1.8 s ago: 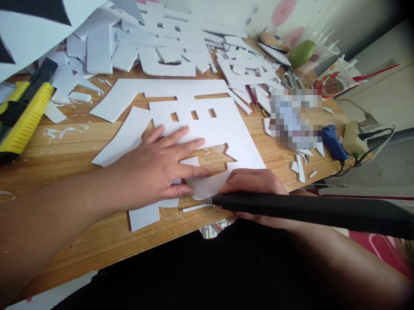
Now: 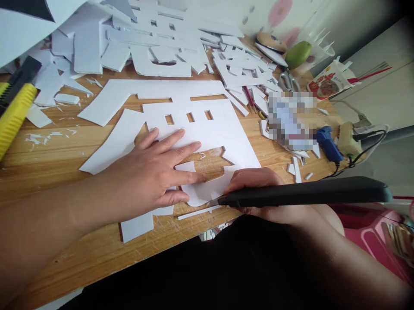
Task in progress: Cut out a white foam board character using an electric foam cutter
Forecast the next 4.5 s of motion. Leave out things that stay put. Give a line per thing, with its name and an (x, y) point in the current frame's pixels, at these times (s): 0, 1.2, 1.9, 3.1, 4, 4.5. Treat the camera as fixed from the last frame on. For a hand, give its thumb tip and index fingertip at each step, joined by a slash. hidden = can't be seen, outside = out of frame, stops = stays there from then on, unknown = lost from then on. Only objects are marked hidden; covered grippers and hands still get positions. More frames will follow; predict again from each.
long black cutter knife: (301, 193) (308, 192) (308, 187) (305, 185) (401, 174) outside
white foam board character: (177, 139) (177, 139) (177, 139) (177, 139) (184, 135) (187, 132)
left hand: (192, 196)/(202, 179) (192, 196)/(201, 180) (188, 192)/(197, 178) (190, 190)/(201, 180) (208, 196)/(209, 181) (205, 184)/(206, 175)
right hand: (238, 208)/(228, 201) (249, 210)/(237, 199) (241, 207)/(234, 199) (241, 204)/(235, 199) (301, 169)/(301, 155) (351, 170)/(351, 163)

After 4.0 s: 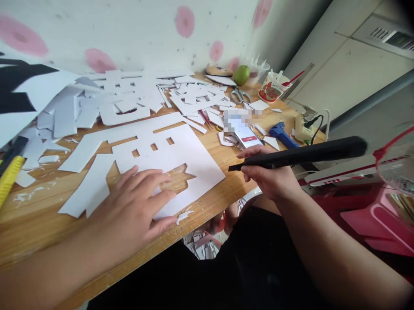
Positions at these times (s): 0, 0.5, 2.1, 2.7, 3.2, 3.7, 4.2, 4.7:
long black cutter knife: (298, 156) (341, 160) outside outside (225, 151) (204, 141) (210, 138) (225, 136)
white foam board character: (146, 165) (149, 164) (146, 174) stops
left hand: (173, 212)/(174, 198) (170, 201)/(169, 194) unknown
right hand: (239, 169)/(239, 158) (266, 161)/(267, 156) (325, 226)/(322, 214) (364, 254)/(351, 237) (209, 187)/(212, 185) (207, 169)/(218, 168) (203, 163)/(214, 164) (210, 160)/(217, 163)

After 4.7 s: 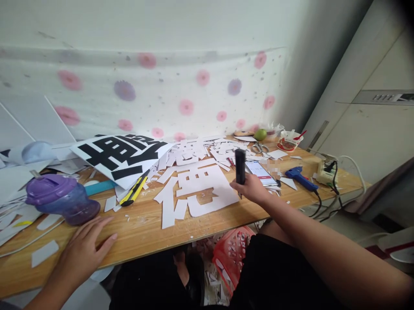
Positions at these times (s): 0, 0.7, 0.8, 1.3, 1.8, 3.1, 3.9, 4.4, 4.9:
long black cutter knife: (241, 171) (246, 173) (245, 175) (238, 176) (240, 182) (219, 173) (264, 156) (262, 164) (255, 182)
white foam board character: (195, 188) (195, 188) (195, 188) (194, 188) (190, 187) (183, 194) (183, 188) (184, 186) (183, 182)
left hand: (112, 230)/(113, 217) (113, 228)/(111, 218) (113, 229)/(112, 218) (178, 219)/(184, 212) (198, 220)/(200, 209) (201, 224)/(196, 227) (198, 220)/(203, 206) (196, 215)/(203, 207) (193, 203)/(200, 200)
right hand: (231, 185)/(236, 188) (232, 188)/(238, 190) (232, 191)/(238, 192) (227, 193)/(231, 191) (224, 193)/(230, 194) (230, 173)/(229, 174) (242, 160)/(242, 167) (236, 175)/(239, 178) (227, 192)/(230, 192)

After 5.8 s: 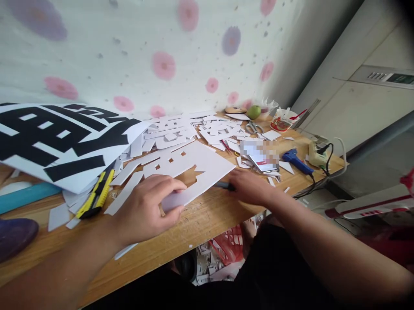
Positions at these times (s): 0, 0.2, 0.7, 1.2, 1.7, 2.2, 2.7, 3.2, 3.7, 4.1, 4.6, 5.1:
long black cutter knife: (245, 183) (242, 183) (299, 159) (276, 183) (275, 183) (274, 195) (276, 204) (267, 207) (254, 207) (252, 206) (249, 211) (249, 215)
white foam board character: (168, 175) (170, 173) (174, 181) (174, 181) (172, 181) stops
left hand: (179, 198)/(185, 191) (183, 199)/(189, 193) (192, 211)/(199, 212) (203, 238)/(211, 242) (204, 233)/(210, 225) (206, 249)/(212, 240) (206, 247)/(212, 232) (216, 227)/(215, 202) (215, 223)/(213, 203) (214, 226)/(213, 202) (212, 231)/(213, 204) (212, 233)/(212, 204)

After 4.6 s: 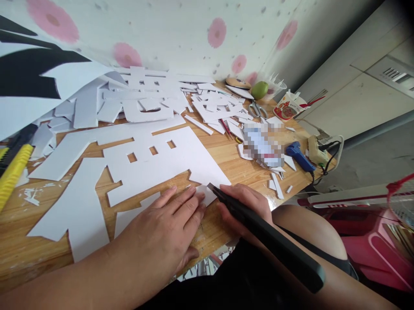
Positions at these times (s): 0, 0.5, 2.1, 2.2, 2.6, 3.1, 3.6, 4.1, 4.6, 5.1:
long black cutter knife: (265, 233) (266, 240) (250, 281) (246, 280) (283, 267) (274, 189) (273, 183) (272, 184) (273, 187) (275, 195)
white foam board character: (141, 174) (142, 174) (141, 174) (141, 173) (138, 175) (142, 177) (151, 171) (154, 171) (153, 172) (148, 173)
left hand: (202, 247)/(205, 209) (202, 249)/(204, 209) (201, 256)/(203, 206) (201, 256)/(203, 206) (202, 255)/(203, 205) (197, 238)/(208, 203) (215, 248)/(210, 204) (216, 238)/(210, 204) (216, 241)/(211, 204) (210, 237)/(209, 207)
right hand: (220, 205)/(217, 192) (221, 208)/(220, 196) (216, 225)/(220, 227) (214, 227)/(220, 232) (226, 228)/(229, 217) (235, 197)/(231, 181) (231, 193)/(225, 180) (229, 192)/(223, 181) (229, 194)/(221, 183) (233, 199)/(225, 189)

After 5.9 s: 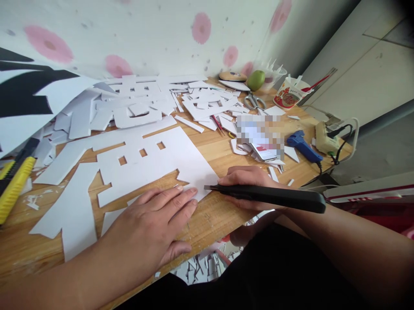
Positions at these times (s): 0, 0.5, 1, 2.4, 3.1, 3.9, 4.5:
long black cutter knife: (268, 195) (270, 193) (284, 161) (259, 185) (268, 197) (274, 209) (282, 195)
left hand: (198, 240)/(198, 204) (198, 241)/(197, 205) (203, 254)/(196, 206) (203, 251)/(202, 204) (199, 249)/(200, 203) (200, 246)/(201, 202) (196, 242)/(201, 202)
right hand: (229, 200)/(217, 193) (233, 202)/(224, 190) (226, 181)/(226, 171) (210, 191)/(207, 183) (222, 201)/(213, 192) (234, 209)/(223, 192) (238, 200)/(231, 188)

